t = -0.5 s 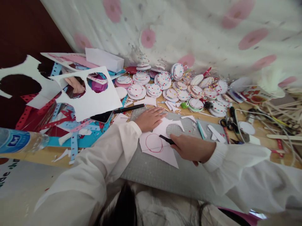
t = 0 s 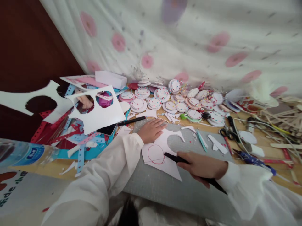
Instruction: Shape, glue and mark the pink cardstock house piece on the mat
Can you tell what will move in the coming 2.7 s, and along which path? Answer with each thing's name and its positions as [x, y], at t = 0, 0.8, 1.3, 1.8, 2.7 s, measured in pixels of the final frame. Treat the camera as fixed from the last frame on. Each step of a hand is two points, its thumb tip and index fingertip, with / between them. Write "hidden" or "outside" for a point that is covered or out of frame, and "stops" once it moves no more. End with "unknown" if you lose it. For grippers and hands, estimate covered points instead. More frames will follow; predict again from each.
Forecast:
black utility knife: [188, 164] [187, 148] stops
black smartphone: [108, 129] [111, 121] [107, 116] [112, 115] [119, 113]
white sheet with two round cut-out holes: [97, 109] [96, 98] [93, 92] [91, 103] [87, 122]
left hand: [163, 132]/[167, 125] [115, 130]/[108, 121] [109, 125]/[106, 117] unknown
right hand: [174, 167]/[183, 168] [184, 135]/[179, 137] stops

